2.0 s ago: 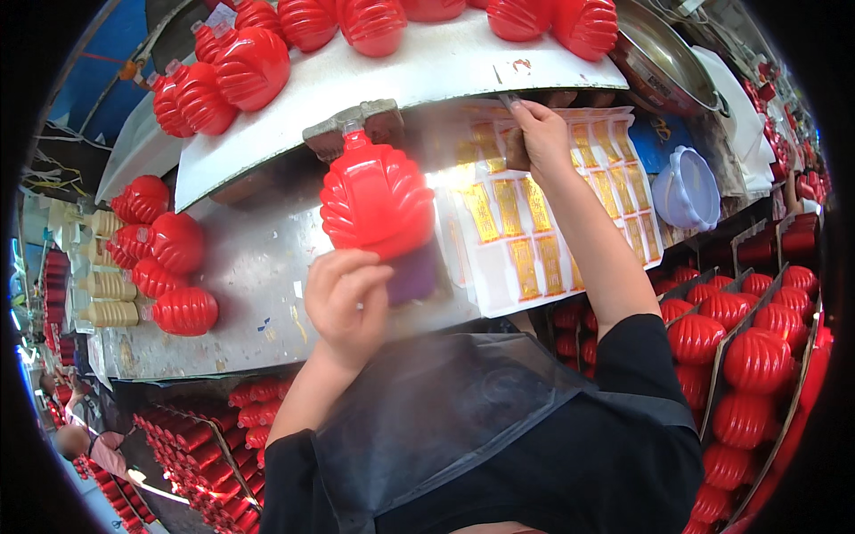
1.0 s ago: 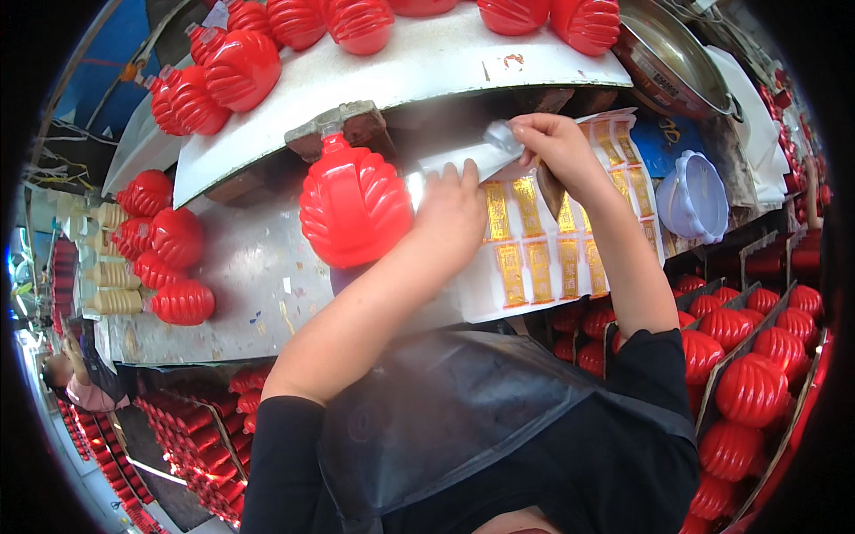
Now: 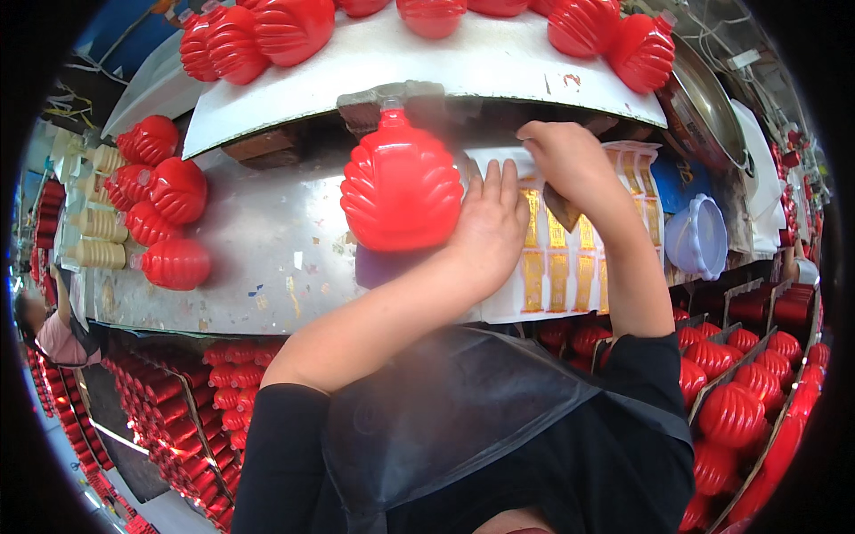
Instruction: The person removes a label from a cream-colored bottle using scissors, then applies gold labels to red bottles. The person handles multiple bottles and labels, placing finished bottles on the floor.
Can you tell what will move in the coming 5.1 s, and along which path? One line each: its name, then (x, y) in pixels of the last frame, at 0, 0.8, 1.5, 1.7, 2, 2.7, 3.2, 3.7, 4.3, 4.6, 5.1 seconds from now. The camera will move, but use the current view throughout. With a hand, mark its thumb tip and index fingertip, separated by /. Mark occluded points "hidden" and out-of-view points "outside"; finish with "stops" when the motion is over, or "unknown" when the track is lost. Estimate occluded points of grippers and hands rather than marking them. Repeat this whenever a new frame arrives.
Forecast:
brown scraper card: (561, 207) hidden hidden hidden hidden (575, 325) hidden hidden (469, 211) (491, 222) (480, 259)
gold label with red characters: (533, 282) (533, 282) (533, 282) (533, 282) (533, 282) (523, 273) (403, 153) (410, 176) (411, 172) (399, 174) (410, 171)
left hand: (509, 222)/(512, 192) (484, 280)/(494, 267) (378, 280)/(387, 266) (361, 239)/(331, 201) (397, 197)/(356, 142) (380, 179)/(364, 144) (374, 161)/(366, 126) (404, 156)/(374, 127) (426, 218)/(369, 147) (382, 194)/(366, 132) (410, 200)/(410, 147)
right hand: (535, 143)/(531, 136) (501, 336)/(501, 346) (530, 257)/(522, 251) (591, 286)/(590, 278) (588, 313)/(597, 309) (537, 261)/(529, 265) (435, 211)/(409, 182) (419, 242)/(407, 206) (423, 165)/(405, 125) (442, 153)/(432, 111) (420, 194)/(443, 129)

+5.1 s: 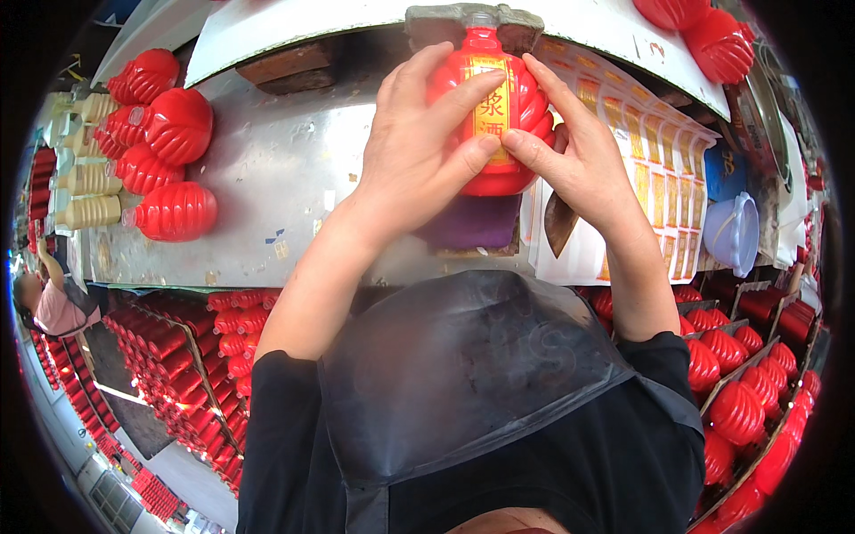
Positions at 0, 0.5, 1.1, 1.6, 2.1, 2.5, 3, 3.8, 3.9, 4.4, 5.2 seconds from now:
brown scraper card: (560, 220) (558, 218) (549, 222) (550, 222) (553, 221) (553, 220) (562, 186) (570, 101) (525, 102) (471, 212) (551, 184)
gold label with red characters: (490, 107) (492, 105) (481, 104) (481, 105) (481, 107) (482, 106) (486, 117) (486, 118) (485, 122) (484, 115) (485, 125)
left hand: (487, 141)/(495, 79) (452, 109)/(435, 56) (478, 128)/(435, 59) (477, 126)/(434, 58) (477, 126)/(435, 61) (481, 127)/(434, 62) (494, 133)/(425, 43) (493, 138)/(435, 44) (492, 137)/(432, 45) (442, 100)/(425, 54) (473, 59)/(458, 59)
right hand: (504, 136)/(525, 65) (508, 123)/(524, 60) (493, 135)/(526, 60) (497, 132)/(524, 61) (499, 131)/(523, 61) (500, 133)/(522, 66) (508, 102)/(488, 62) (571, 67)/(547, 47) (533, 81)/(517, 58) (509, 214)/(501, 203) (503, 120)/(497, 72)

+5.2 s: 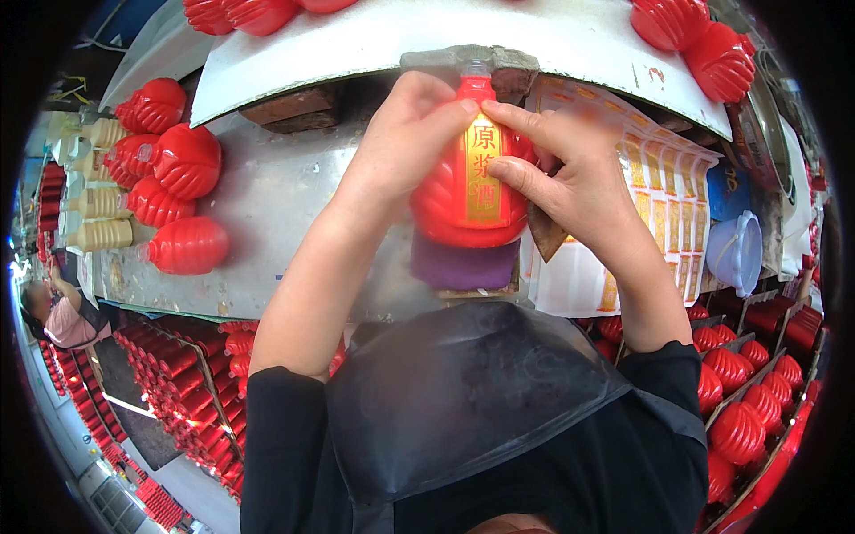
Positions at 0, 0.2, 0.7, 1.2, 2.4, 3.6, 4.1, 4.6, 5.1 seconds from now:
red ribbed bottle: (474, 168) (476, 170) (477, 172) (480, 176) (483, 188) (482, 184) (485, 193) (491, 179) (342, 325)
brown scraper card: (546, 230) (553, 228) (559, 224) (487, 90) (501, 109) (506, 136) (519, 121) (546, 109) (567, 101)
gold label with red characters: (484, 167) (483, 168) (483, 171) (487, 172) (495, 199) (492, 200) (492, 206) (505, 183) (334, 370)
left hand: (469, 103)/(455, 102) (466, 97)/(452, 99) (470, 99)/(460, 105) (441, 86)/(457, 92) (442, 118)/(459, 107) (445, 105)/(452, 90) (452, 116)/(456, 91) (510, 99)/(487, 87) (295, 345)/(259, 340)
right hand: (499, 168)/(493, 117) (505, 168)/(498, 110) (515, 148)/(506, 97) (496, 84)/(483, 51) (513, 110)/(496, 63) (518, 161)/(512, 117) (534, 139)/(532, 110) (512, 265)/(504, 271) (570, 82)/(560, 56)

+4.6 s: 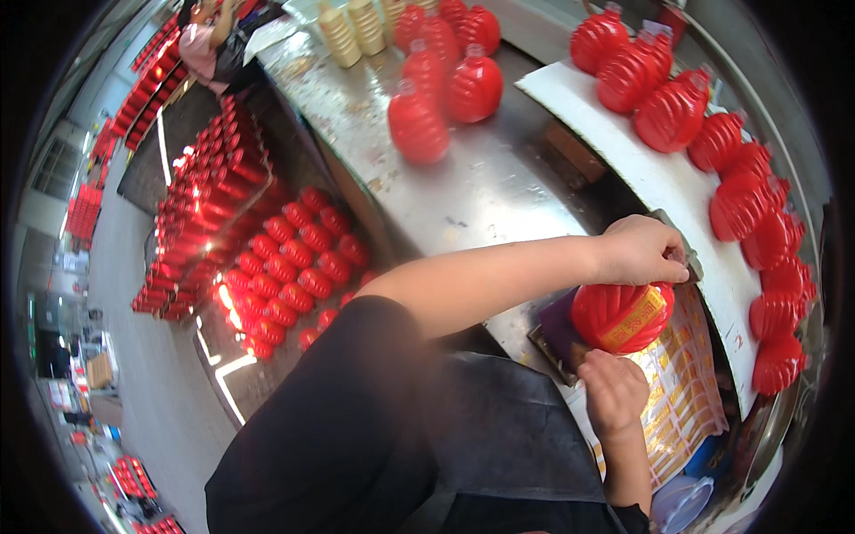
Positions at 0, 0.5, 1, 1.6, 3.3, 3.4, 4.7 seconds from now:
red ribbed bottle: (624, 310) (527, 286) (248, 329) (289, 363) (289, 352) stops
brown scraper card: (689, 300) (695, 307) (619, 234) (537, 235) hidden hidden hidden
gold label with red characters: (633, 318) (522, 299) (265, 327) hidden hidden hidden hidden
left hand: (680, 279)/(671, 263) (526, 261)/(502, 232) (251, 329)/(245, 332) (289, 365)/(287, 366) (324, 286)/(317, 282) (323, 287)/(314, 282) (323, 347)/(318, 343)
right hand: (597, 362)/(598, 359) (707, 299)/(713, 283) (623, 224)/(626, 203) (526, 203)/(520, 211) (475, 255)/(495, 254) (475, 255)/(496, 253) (480, 245)/(506, 243)

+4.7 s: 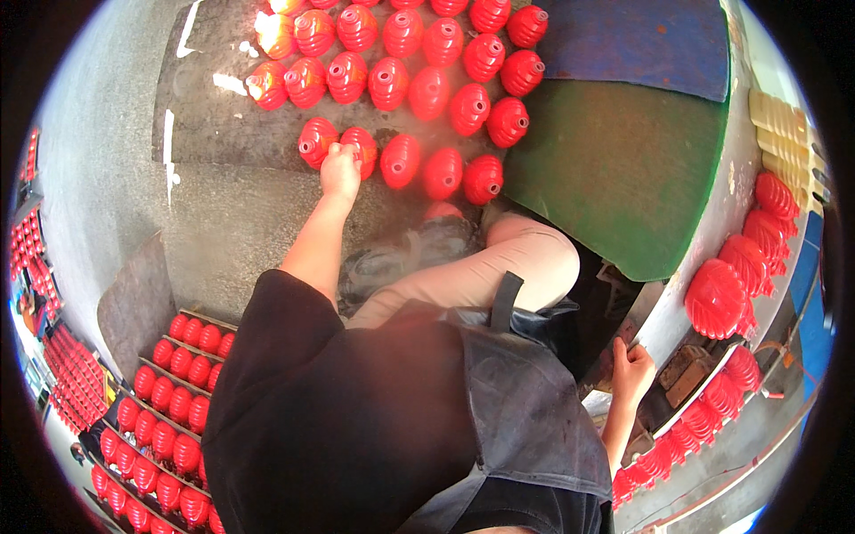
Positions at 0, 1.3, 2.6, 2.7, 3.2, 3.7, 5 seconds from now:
red ribbed bottle: (716, 298) (716, 298) (716, 298) (716, 298) (716, 298) (716, 298) (620, 425)
left hand: (357, 159)/(355, 150) (368, 161)/(359, 148) (357, 157)/(350, 141) (337, 150)/(325, 132) (315, 145)/(312, 141) (317, 141)/(313, 136) (629, 463)/(656, 437)
right hand: (617, 340)/(626, 365) (618, 337)/(625, 364) (617, 337)/(625, 364) (618, 337)/(626, 364) (618, 337)/(626, 365) (612, 334)/(616, 357) (656, 457)/(658, 446)

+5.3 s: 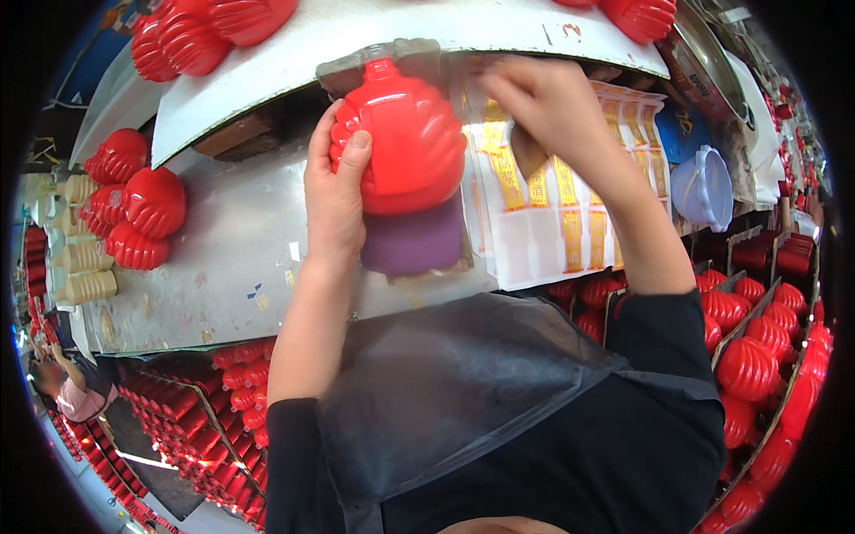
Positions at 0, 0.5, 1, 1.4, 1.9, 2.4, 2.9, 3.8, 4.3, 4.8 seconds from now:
red ribbed bottle: (398, 140) (399, 147) (412, 147) (421, 151) (420, 156) (423, 152) (420, 146) (418, 143) (418, 153) (424, 154)
brown scraper card: (528, 151) (556, 189) (586, 235) (546, 219) (478, 195) (502, 174) (501, 221) (497, 221) (487, 188) (477, 84)
gold label with red characters: (508, 179) (507, 230) (516, 183) (400, 123) (395, 138) (401, 142) stops
left hand: (363, 127)/(347, 102) (349, 131)/(349, 111) (399, 162)/(349, 112) (388, 108)/(357, 87) (422, 155)/(350, 101) (406, 167)/(355, 110) (407, 155)/(360, 104) (408, 157)/(359, 104) (420, 164)/(354, 104) (425, 166)/(356, 106)
right hand: (489, 101)/(488, 98) (521, 286)/(516, 262) (532, 175)/(523, 181) (452, 181)/(416, 158) (439, 149)/(411, 111) (438, 123)/(416, 76) (429, 160)/(442, 88) (425, 166)/(445, 88) (434, 131)/(406, 93) (448, 51)/(433, 51)

